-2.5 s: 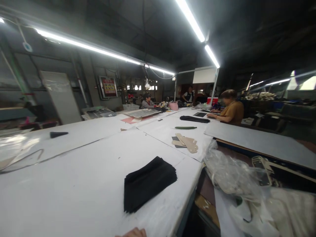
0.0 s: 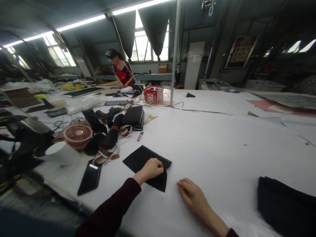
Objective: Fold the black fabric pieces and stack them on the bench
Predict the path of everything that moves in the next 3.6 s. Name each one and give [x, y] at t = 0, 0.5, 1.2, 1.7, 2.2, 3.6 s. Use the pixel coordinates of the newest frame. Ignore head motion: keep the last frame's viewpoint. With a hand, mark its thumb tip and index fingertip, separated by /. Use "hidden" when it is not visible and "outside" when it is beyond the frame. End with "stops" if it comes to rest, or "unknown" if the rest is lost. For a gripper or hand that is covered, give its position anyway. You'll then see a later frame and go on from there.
left hand: [160, 170]/[164, 171] [161, 174]/[162, 172] [162, 175]/[162, 176] [161, 173]/[162, 174] [163, 168]/[163, 169] [154, 188]/[155, 190]
right hand: [181, 188]/[176, 187] [167, 173]/[165, 176] [167, 176]/[164, 178] [167, 172]/[165, 173] [168, 168]/[165, 171] [174, 180]/[171, 178]

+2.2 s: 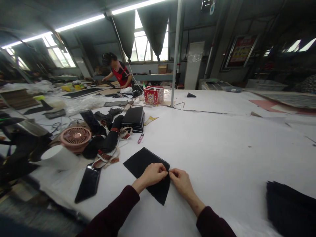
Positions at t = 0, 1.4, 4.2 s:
black fabric piece: [147, 171] [149, 172] [122, 148]
left hand: [166, 173]/[166, 174] [156, 195]/[157, 198] [146, 150]/[145, 151]
right hand: [171, 173]/[168, 176] [178, 186]/[175, 184] [179, 176]/[175, 172]

